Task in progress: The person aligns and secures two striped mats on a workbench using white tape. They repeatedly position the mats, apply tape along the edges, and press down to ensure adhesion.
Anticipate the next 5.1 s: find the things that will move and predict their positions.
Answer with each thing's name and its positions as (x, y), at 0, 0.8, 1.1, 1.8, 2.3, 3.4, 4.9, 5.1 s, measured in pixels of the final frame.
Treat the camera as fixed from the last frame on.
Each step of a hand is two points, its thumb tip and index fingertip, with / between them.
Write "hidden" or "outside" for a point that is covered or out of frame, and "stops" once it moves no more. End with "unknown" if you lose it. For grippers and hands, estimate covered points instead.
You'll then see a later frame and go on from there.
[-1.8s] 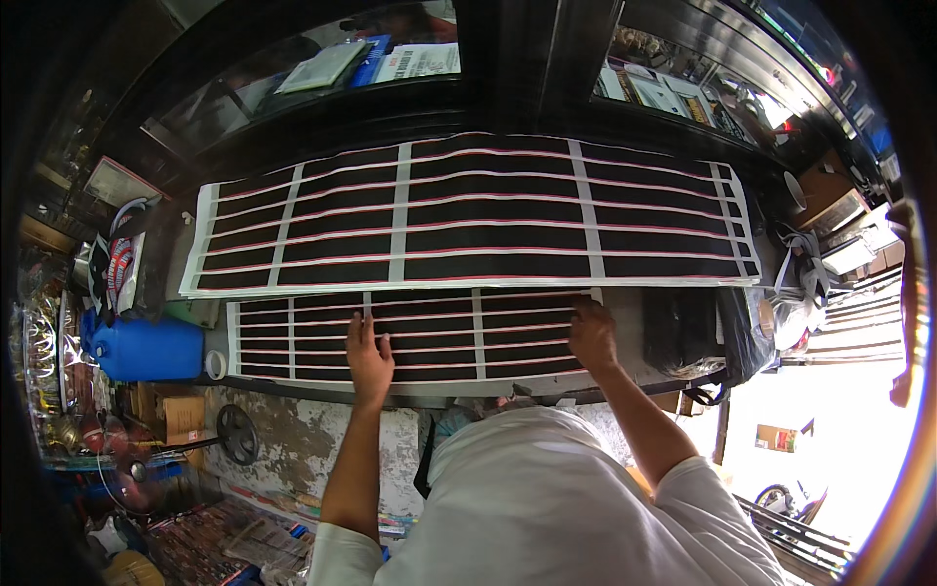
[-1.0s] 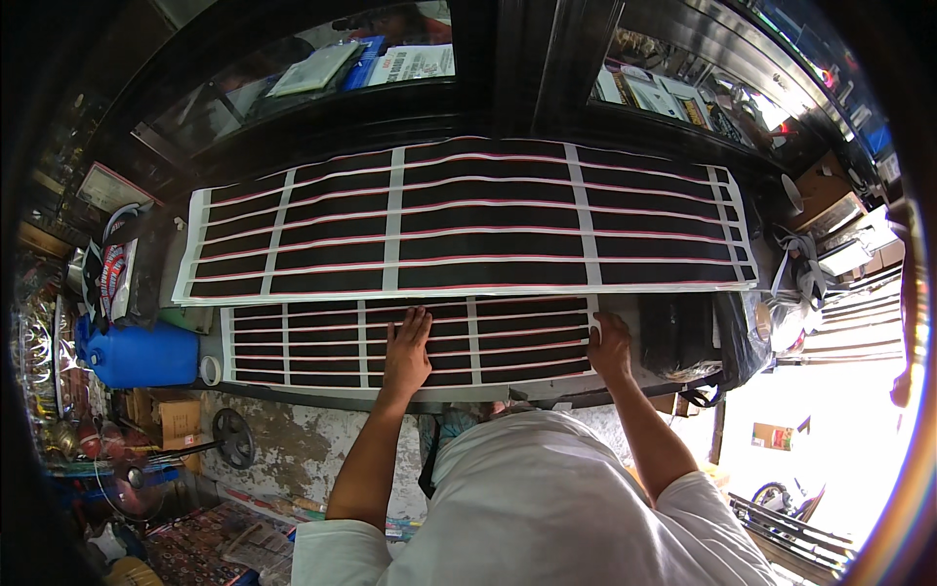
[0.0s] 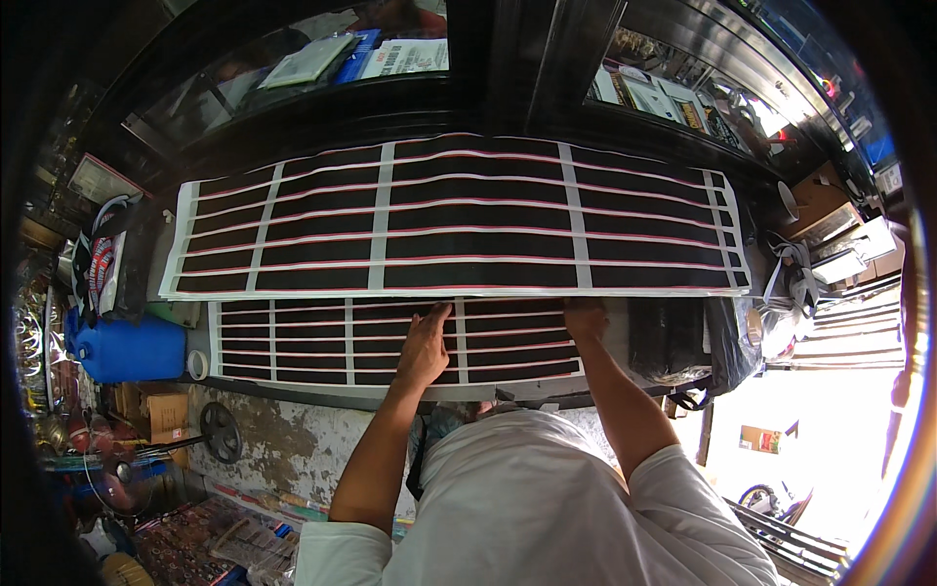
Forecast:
left hand: (438, 338)/(446, 305) (445, 313)/(447, 301) (448, 313)/(448, 307) (444, 322)/(450, 308) (445, 328)/(450, 308) unknown
right hand: (565, 299)/(575, 295) (483, 317)/(474, 310) (473, 316)/(467, 308) (465, 313)/(458, 305) (466, 309)/(464, 307) (560, 278)/(576, 265) (546, 301)/(549, 286) (499, 326)/(494, 309)

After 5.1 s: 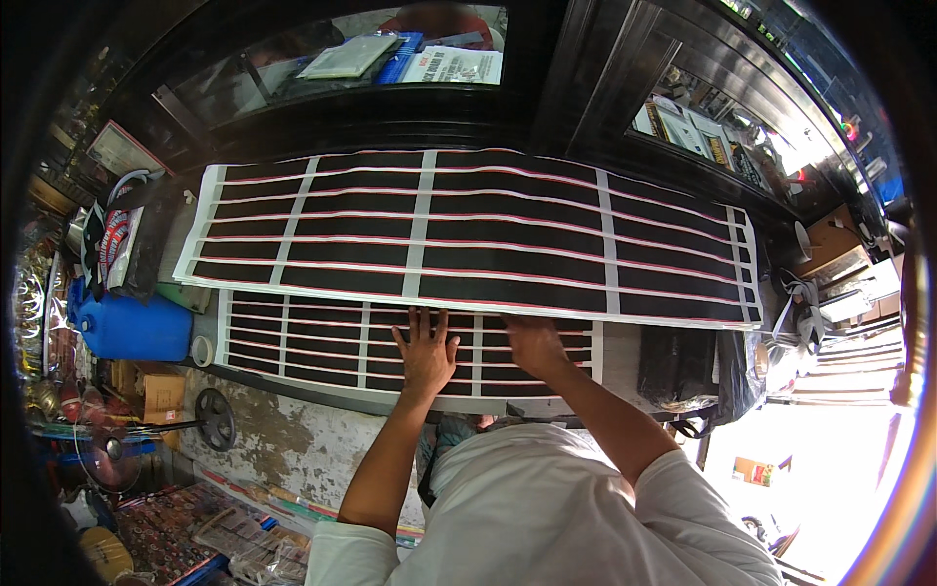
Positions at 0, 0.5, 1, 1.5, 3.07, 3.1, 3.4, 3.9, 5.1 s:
left hand: (454, 339)/(443, 309) (455, 344)/(462, 311) (458, 339)/(456, 309) (457, 347)/(468, 311) (417, 361)/(395, 334) (408, 368)/(383, 343) (402, 377)/(376, 354) (405, 382)/(378, 357) (413, 328)/(392, 301)
right hand: (513, 342)/(510, 325) (489, 341)/(489, 314) (485, 335)/(479, 312) (485, 338)/(482, 315) (557, 335)/(565, 323) (571, 331)/(581, 315) (575, 311)/(592, 301) (585, 305)/(591, 286) (598, 311)/(598, 307)

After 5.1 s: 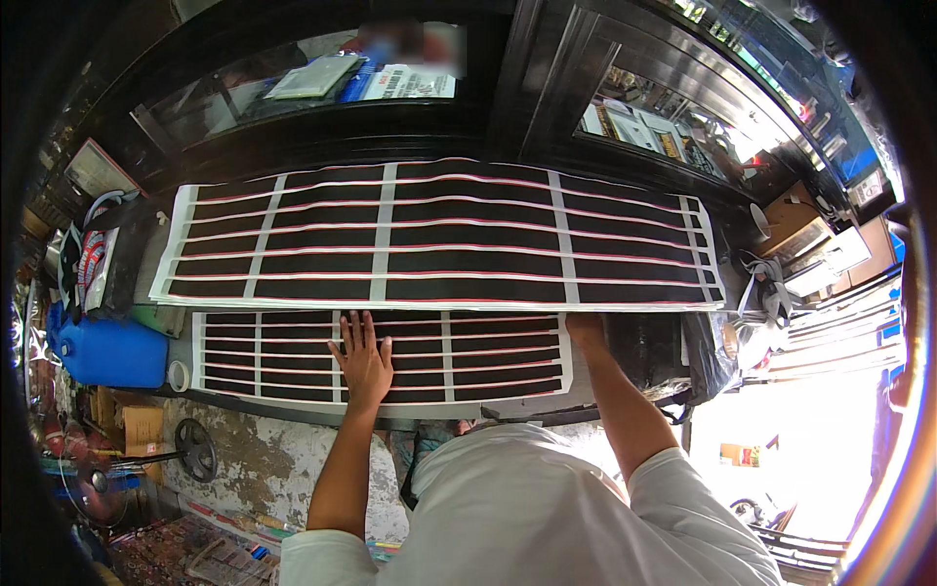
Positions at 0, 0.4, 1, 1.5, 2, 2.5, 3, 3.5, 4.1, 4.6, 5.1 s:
left hand: (388, 339)/(365, 313) (409, 374)/(388, 346) unknown
right hand: (569, 312)/(569, 309) (564, 295)/(571, 280) (556, 298)/(565, 287) (555, 333)/(559, 330) (559, 345)/(563, 335) (563, 347)/(569, 338) (564, 348)/(571, 341) (566, 348)/(574, 342) (550, 335)/(558, 325) (559, 334)/(566, 319) (559, 338)/(564, 324)

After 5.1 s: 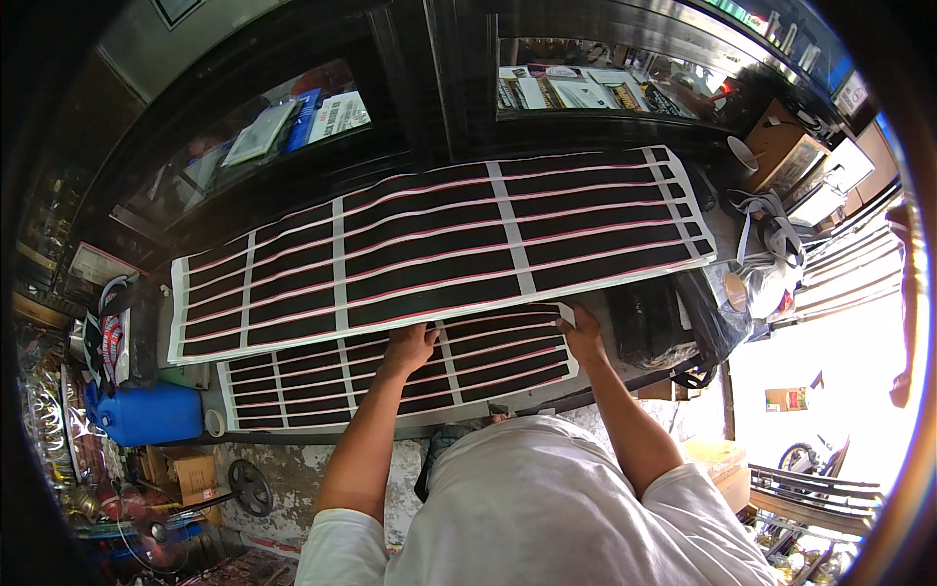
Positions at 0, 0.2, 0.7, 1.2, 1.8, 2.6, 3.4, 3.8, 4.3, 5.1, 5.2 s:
white tape roll: (215, 423) (215, 423) (215, 423) (215, 423) (215, 423) (223, 420) (353, 436) (492, 466) (596, 391) (464, 434) (479, 437)
left hand: (437, 334)/(427, 307) (437, 329)/(429, 302) (439, 322)/(431, 300) (430, 403)/(415, 379) (386, 457)/(365, 439) (250, 434)/(234, 423) (393, 457)/(391, 435) (385, 426)/(376, 394) (426, 417)/(412, 386) (449, 437)/(442, 420) (454, 435)/(447, 416)
right hand: (558, 320)/(561, 305) (558, 322)/(561, 311) (566, 321)/(572, 307) (551, 331)/(545, 316) (450, 376)/(444, 343) (494, 460)/(493, 444) (400, 443)/(401, 439) (493, 459)/(493, 452) (583, 404)/(583, 394) (585, 386)/(581, 367) (582, 382)/(577, 364)

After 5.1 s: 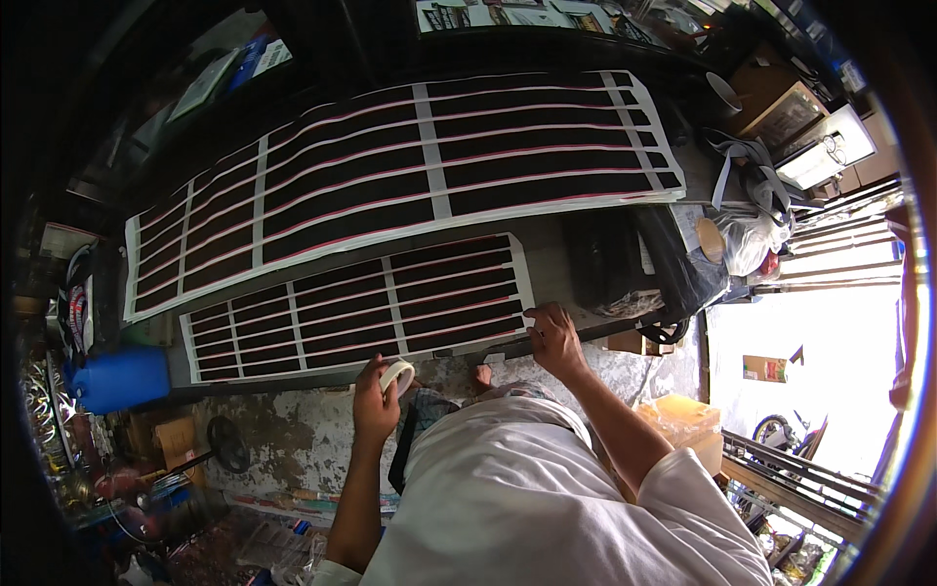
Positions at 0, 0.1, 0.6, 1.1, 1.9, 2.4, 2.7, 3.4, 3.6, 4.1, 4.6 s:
white tape roll: (395, 379) (412, 383) (416, 370) (422, 376) (436, 375) (445, 372) (446, 371) (437, 366) stops
left hand: (394, 382)/(386, 365) (400, 381)/(391, 360) (407, 370)/(391, 344) (416, 376)/(402, 345) (433, 377)/(425, 340) (441, 373)/(434, 336) (444, 372)/(436, 334) (431, 370)/(422, 332) stops
right hand: (538, 331)/(532, 311) (535, 327)/(528, 307) (536, 313)/(534, 295) (522, 314)/(516, 300) (522, 313)/(518, 299) (522, 315)/(518, 299) (523, 313)/(519, 297) (526, 299)/(516, 285) (526, 299)/(517, 283) (518, 281)/(508, 267) (517, 284)/(510, 271)

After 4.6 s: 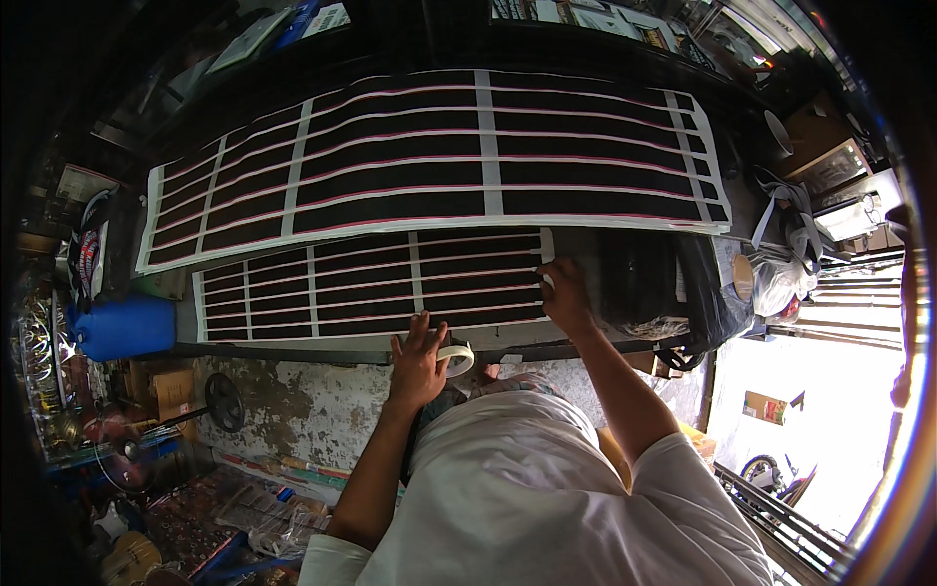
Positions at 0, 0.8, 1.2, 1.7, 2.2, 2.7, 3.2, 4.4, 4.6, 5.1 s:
white tape roll: (455, 361) (453, 361) (453, 360) (451, 362) (451, 360) (450, 359) (448, 360) (466, 362) (467, 376) (470, 356)
right hand: (546, 288)/(540, 273) (548, 266)/(544, 248) (544, 244)/(544, 227) (540, 232)/(546, 212) (547, 248)/(545, 227) (549, 241)/(550, 228) (542, 243)/(543, 227) (476, 356)/(482, 329) (486, 360)/(480, 315) (479, 381)/(483, 319)

